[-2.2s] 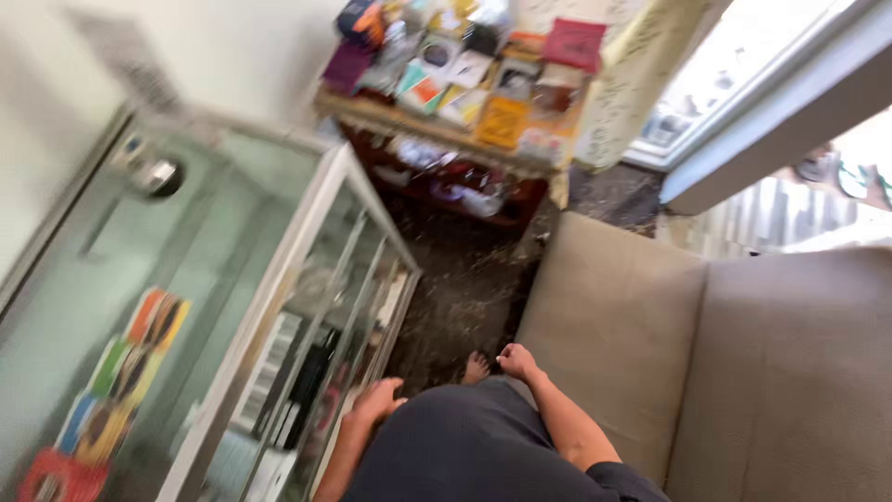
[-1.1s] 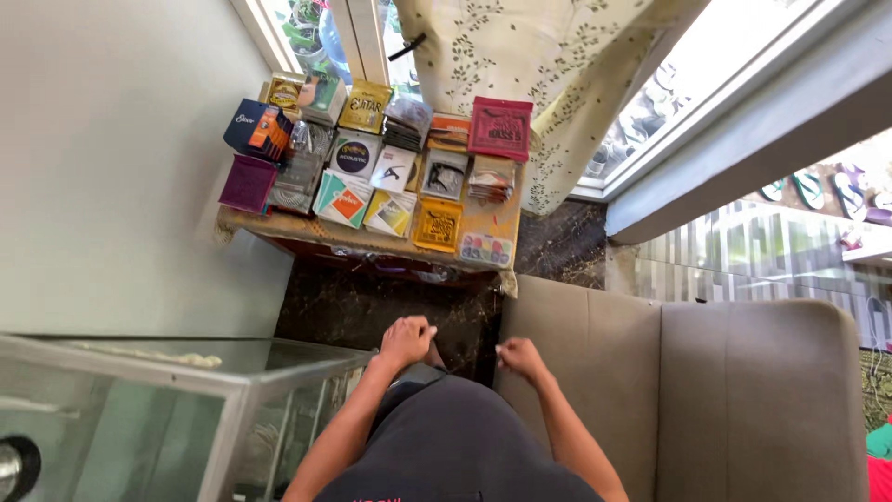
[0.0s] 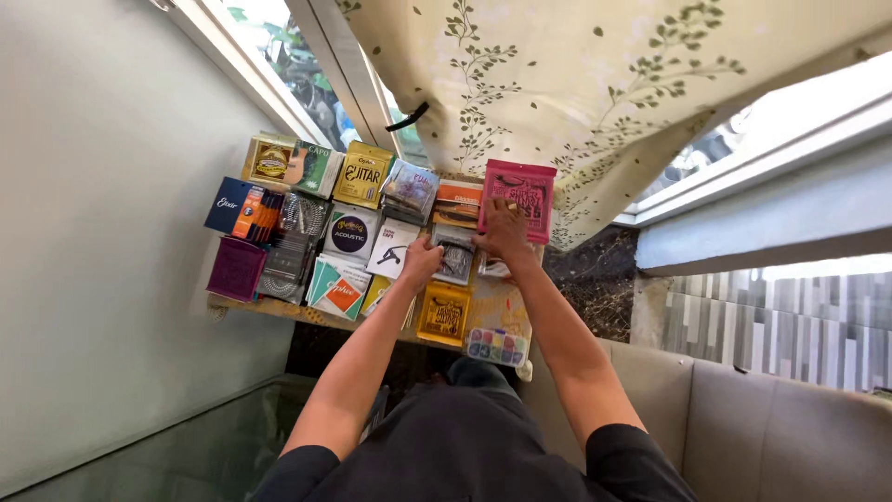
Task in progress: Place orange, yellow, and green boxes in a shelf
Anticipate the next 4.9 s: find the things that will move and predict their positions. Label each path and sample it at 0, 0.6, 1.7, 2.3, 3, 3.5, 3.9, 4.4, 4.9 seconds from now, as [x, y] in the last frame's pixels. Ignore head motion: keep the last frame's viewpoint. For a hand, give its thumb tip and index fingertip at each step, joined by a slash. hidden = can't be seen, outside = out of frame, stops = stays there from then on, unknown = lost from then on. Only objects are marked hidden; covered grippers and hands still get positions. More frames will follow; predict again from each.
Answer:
orange guitar string box: [457, 201] [452, 201] [437, 234] [407, 359] outside outside outside outside outside
left hand: [443, 246]/[435, 239] [448, 225]/[432, 224] [421, 254]/[424, 255] [392, 389]/[398, 382] outside outside outside outside outside
right hand: [470, 237]/[483, 208] [467, 224]/[468, 177] [443, 265]/[456, 199] [431, 379]/[430, 374] outside outside outside outside outside

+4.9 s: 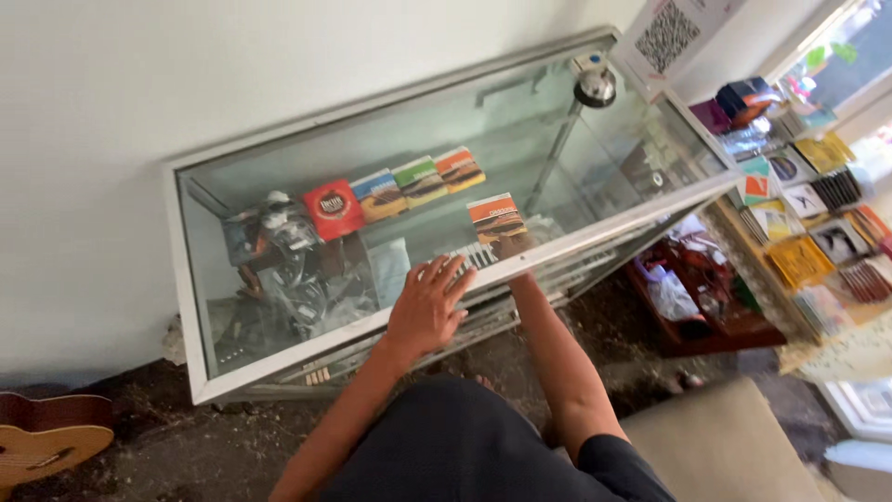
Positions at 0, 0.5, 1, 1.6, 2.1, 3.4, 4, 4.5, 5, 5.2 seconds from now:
orange guitar string box: [496, 222] [473, 189] [463, 181] [461, 174] [457, 169] stops
left hand: [463, 315]/[473, 274] [460, 312]/[475, 265] [461, 308]/[473, 264] [462, 298]/[474, 260] [463, 302]/[474, 262] [465, 293]/[477, 258] [480, 293]/[487, 260] [514, 372]/[515, 357] [504, 394]/[496, 400] [551, 361]/[542, 368]
right hand: [499, 234]/[499, 232] [479, 200]/[477, 197] [469, 195]/[470, 194] [468, 189]/[479, 184] [460, 190]/[481, 180] [457, 192]/[478, 184] [503, 316]/[503, 313] [566, 386]/[568, 383] [654, 453]/[661, 468] [669, 448]/[672, 459]

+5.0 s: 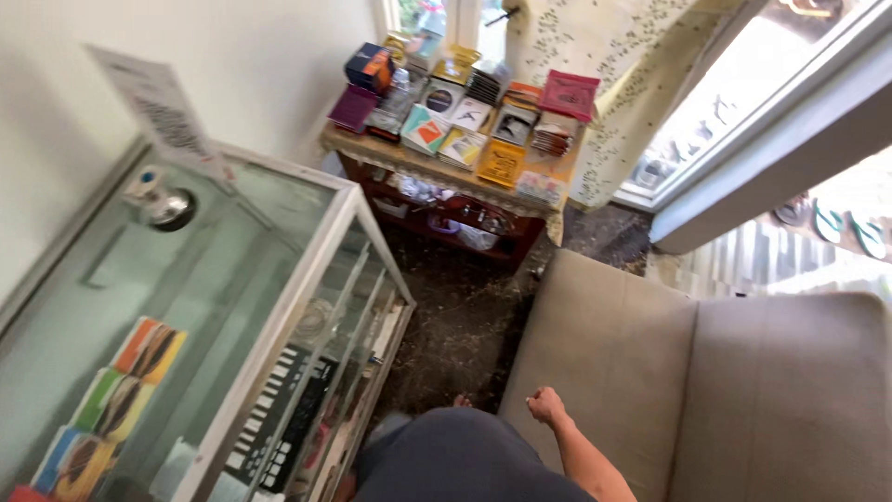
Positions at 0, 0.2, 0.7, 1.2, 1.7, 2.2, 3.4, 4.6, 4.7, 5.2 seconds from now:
orange guitar string box: [523, 96] [523, 96] [523, 96] [523, 96] [523, 96] [520, 90] [533, 86] [482, 201] [483, 208] [473, 281]
left hand: [375, 490]/[375, 501] [396, 412]/[398, 421] [428, 313]/[425, 320] [462, 190]/[457, 201] [515, 93]/[513, 90] [520, 95]/[517, 86] [529, 62]/[525, 74] [476, 210]/[474, 218] [478, 222]/[476, 227] [469, 303]/[466, 320]
right hand: [527, 399]/[537, 410] [533, 384]/[539, 393] [523, 321]/[525, 327] [525, 164]/[523, 168] [534, 72]/[543, 62] [528, 80]/[539, 60] [552, 57]/[552, 70] [502, 200]/[502, 204] [505, 210]/[504, 213] [498, 286]/[495, 288]

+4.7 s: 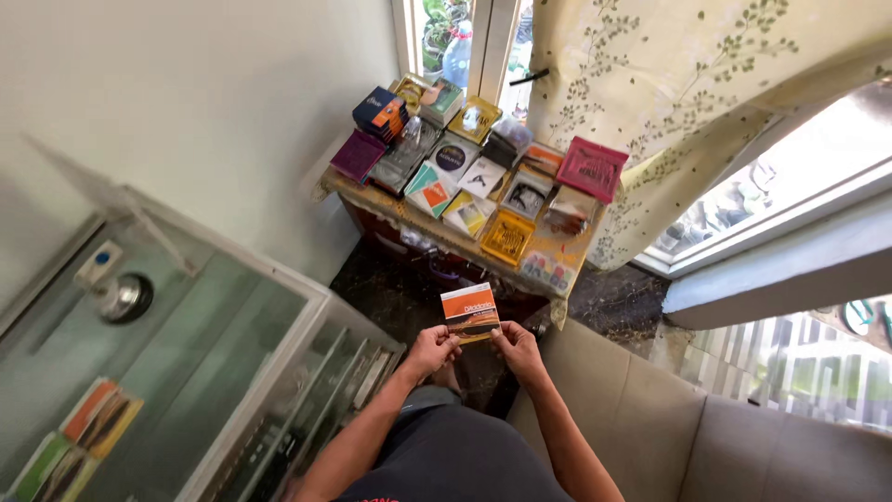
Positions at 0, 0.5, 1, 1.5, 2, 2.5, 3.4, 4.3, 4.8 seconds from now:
orange guitar string box: [471, 312] [446, 403] [392, 449] outside [193, 445] [116, 437] [81, 429] [101, 408] [101, 408]
left hand: [461, 336]/[458, 341] [435, 440]/[429, 460] outside outside outside outside outside outside outside
right hand: [492, 330]/[491, 329] [469, 428]/[467, 426] [395, 493]/[411, 467] outside [195, 480]/[217, 447] [113, 461]/[111, 461] [66, 462]/[105, 428] [84, 432]/[95, 445] [107, 469]/[110, 466]

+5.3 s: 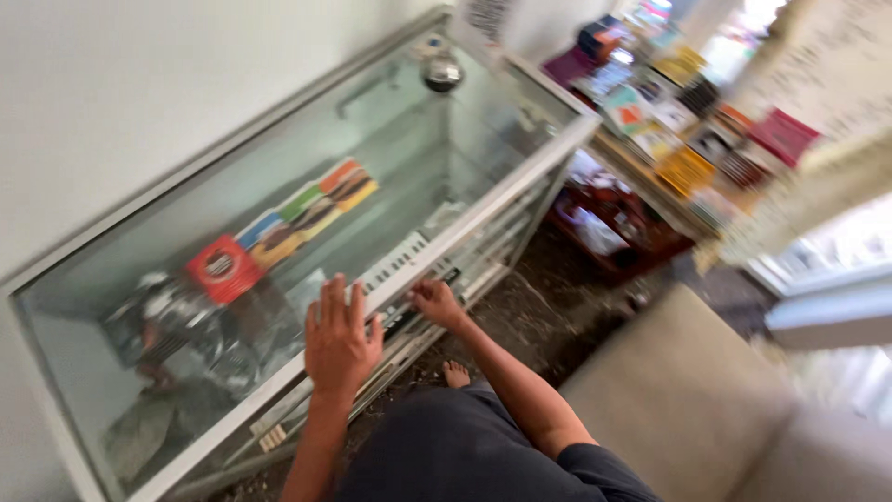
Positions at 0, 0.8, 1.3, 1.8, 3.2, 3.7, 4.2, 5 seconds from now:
orange guitar string box: [730, 121] [730, 121] [730, 121] [730, 121] [730, 121] [732, 120] [730, 125] [745, 134]
left hand: [375, 317]/[358, 282] [521, 352]/[524, 321] [540, 339]/[531, 344] [583, 288]/[569, 293] [747, 127]/[743, 113] [738, 134]/[733, 123] [733, 134]/[730, 125] [748, 92]/[750, 71]
right hand: [409, 294]/[409, 296] [569, 428]/[573, 436] [641, 369]/[639, 376] [645, 342]/[645, 351] [764, 108]/[773, 105] [760, 112]/[774, 100] [759, 104]/[757, 108] [784, 111]/[776, 116]

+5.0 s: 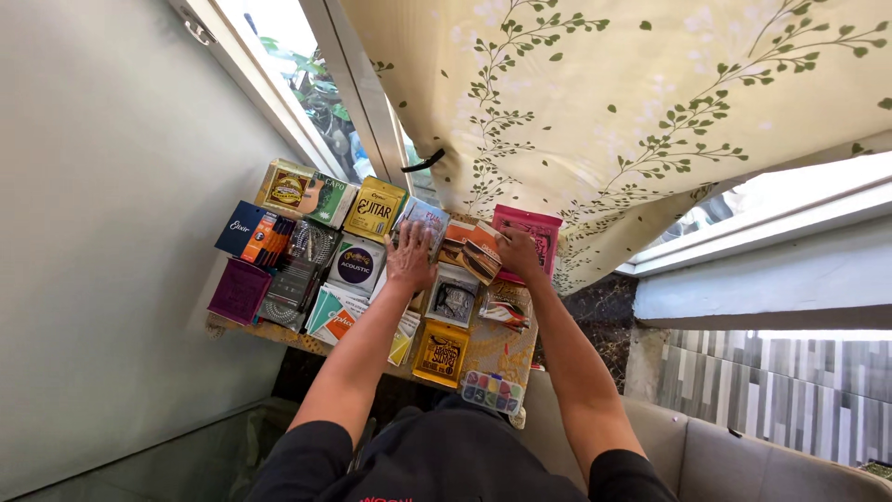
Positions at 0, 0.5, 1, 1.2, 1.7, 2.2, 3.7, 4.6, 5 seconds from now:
orange guitar string box: [482, 252] [483, 251] [483, 253] [484, 255] [477, 278] [436, 386] outside outside outside
left hand: [437, 265]/[428, 230] [433, 270]/[425, 233] [433, 270]/[424, 236] [433, 268]/[424, 235] [456, 287]/[457, 280] [414, 405]/[412, 401] outside outside outside
right hand: [496, 238]/[494, 240] [497, 239]/[494, 241] [496, 241]/[492, 243] [496, 242]/[492, 244] [491, 265]/[488, 270] [432, 417]/[438, 425] outside outside outside

